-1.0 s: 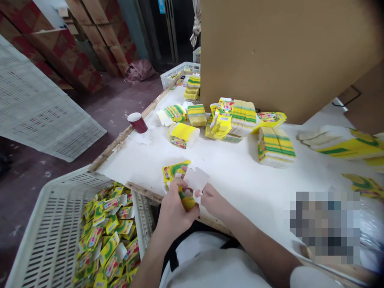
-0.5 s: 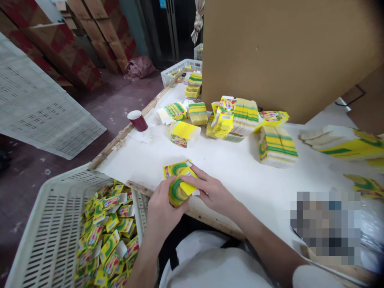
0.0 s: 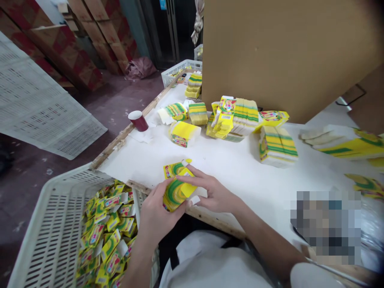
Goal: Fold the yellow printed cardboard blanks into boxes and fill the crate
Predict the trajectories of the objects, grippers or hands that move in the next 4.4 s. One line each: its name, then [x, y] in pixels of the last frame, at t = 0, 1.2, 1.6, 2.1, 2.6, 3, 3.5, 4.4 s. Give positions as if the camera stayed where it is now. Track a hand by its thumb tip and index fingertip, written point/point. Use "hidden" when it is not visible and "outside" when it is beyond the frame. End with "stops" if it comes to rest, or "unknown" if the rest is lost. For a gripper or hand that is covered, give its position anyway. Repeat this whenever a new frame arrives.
yellow printed cardboard box: [179, 192] hidden [98, 229] stops
yellow printed cardboard box: [176, 170] [179, 172] [166, 189] [170, 184] [173, 199] [184, 197] [185, 190] [131, 195]
left hand: [183, 199]/[174, 179] [115, 215]/[94, 198] [164, 195]/[162, 171] [161, 184]/[164, 174] [183, 211]/[167, 173] [190, 202]/[178, 175] [191, 200]/[179, 176] [145, 199]/[128, 188]
right hand: [191, 198]/[177, 179] [200, 176]/[189, 166] [185, 200]/[177, 180] [188, 193]/[179, 185] [191, 198]/[182, 203] [187, 184]/[193, 156] [191, 191]/[178, 173] [190, 184]/[185, 160]

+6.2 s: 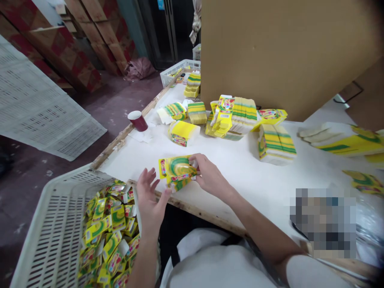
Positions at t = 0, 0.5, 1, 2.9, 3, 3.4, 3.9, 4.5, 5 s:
yellow printed cardboard box: [178, 167] [155, 185] [176, 174] [150, 187] [144, 190] [120, 205] stops
yellow printed cardboard box: hidden [180, 170] [180, 170] [180, 170] [180, 170] [177, 174] [168, 186] [177, 191] [189, 195]
left hand: [170, 187]/[149, 170] [121, 189]/[152, 177] [139, 214]/[137, 166] [167, 195]/[155, 179] unknown
right hand: [200, 176]/[189, 162] [176, 205]/[168, 191] [200, 173]/[191, 177] [191, 183]/[184, 158] [197, 176]/[187, 160] [199, 179]/[188, 164] [180, 199]/[175, 188] [196, 182]/[187, 191] [189, 181]/[178, 167]

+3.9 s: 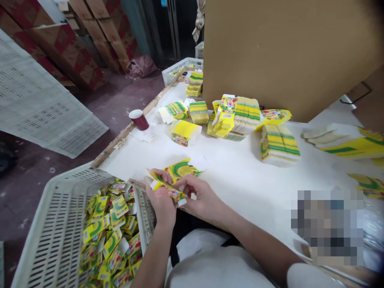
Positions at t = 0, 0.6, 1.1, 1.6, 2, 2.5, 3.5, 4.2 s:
yellow printed cardboard box: [167, 188] [176, 194] [188, 197] [182, 191] [183, 191] [113, 195] hidden hidden
yellow printed cardboard box: [181, 170] [181, 170] [181, 170] [181, 170] [181, 170] [181, 170] [162, 187] [175, 178]
left hand: [157, 182]/[163, 176] [188, 210]/[165, 167] [192, 200]/[188, 183] [186, 193]/[183, 175] [185, 199]/[179, 180] [134, 198]/[109, 185] [158, 182]/[163, 176] [168, 181]/[168, 177]
right hand: [179, 200]/[175, 189] [196, 184]/[186, 192] [188, 183]/[178, 168] [188, 193]/[176, 173] [197, 195]/[183, 193] [196, 179]/[186, 159] [176, 204]/[173, 187] [187, 186]/[192, 180]

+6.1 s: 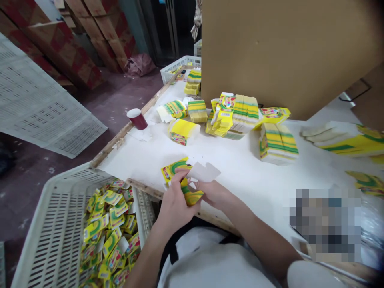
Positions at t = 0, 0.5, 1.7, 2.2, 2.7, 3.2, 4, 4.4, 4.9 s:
yellow printed cardboard box: [191, 191] [189, 190] [100, 196] hidden hidden hidden hidden hidden hidden
yellow printed cardboard box: [175, 169] [175, 169] [175, 169] [172, 171] [167, 182] [174, 192] [186, 188] [180, 190] [181, 188]
left hand: [196, 196]/[185, 172] [192, 198]/[187, 176] [126, 201]/[102, 182] [159, 195]/[146, 167] [156, 181]/[164, 173] [182, 208]/[168, 168] [187, 195]/[179, 175] stops
right hand: [188, 181]/[178, 169] [186, 193]/[181, 168] [196, 175]/[188, 156] [191, 183]/[184, 165] [179, 194]/[179, 185] [195, 181]/[185, 188] [191, 187]/[182, 165] [198, 190]/[179, 176] [199, 189]/[183, 187]

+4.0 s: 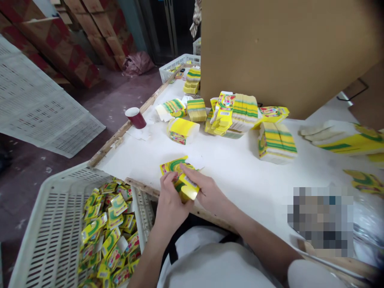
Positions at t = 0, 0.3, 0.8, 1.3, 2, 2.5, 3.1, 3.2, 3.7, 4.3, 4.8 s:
yellow printed cardboard box: [187, 187] [181, 189] [182, 187] [110, 198] hidden hidden hidden hidden hidden hidden hidden
yellow printed cardboard box: [174, 166] [174, 166] [174, 166] [174, 166] [159, 192] [171, 185] [178, 190] [180, 191] [185, 187] [182, 191] [176, 191]
left hand: [187, 195]/[179, 174] [183, 196]/[178, 178] [185, 195]/[179, 176] [132, 203]/[106, 188] [154, 184]/[159, 175] [164, 185]/[167, 186] [185, 204]/[172, 171] [188, 197]/[176, 174] [189, 197]/[180, 177] [184, 199]/[179, 179] [179, 199]/[174, 180]
right hand: [191, 187]/[182, 164] [198, 189]/[179, 175] [199, 188]/[183, 187] [195, 175]/[185, 160] [170, 224]/[169, 191] [182, 195]/[188, 187] [193, 188]/[183, 191] [192, 188]/[191, 169] [184, 196]/[177, 170] [194, 195]/[181, 193] [190, 194]/[176, 192]

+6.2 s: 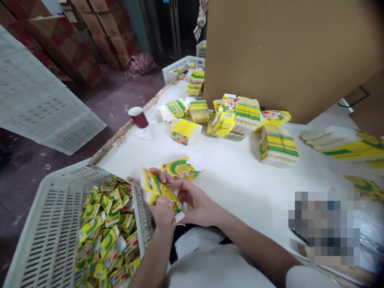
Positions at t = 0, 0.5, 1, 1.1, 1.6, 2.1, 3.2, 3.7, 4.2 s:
yellow printed cardboard box: [161, 190] [178, 177] [181, 180] [183, 178] [178, 180] [193, 193] [186, 186] [184, 185] hidden
right hand: [173, 223]/[169, 189] [189, 189]/[192, 180] [190, 194]/[197, 183] [189, 191]/[198, 183] [203, 175]/[196, 179] [195, 181]/[187, 167] [200, 190]/[185, 183] [197, 192]/[185, 173] [197, 177]/[191, 157]

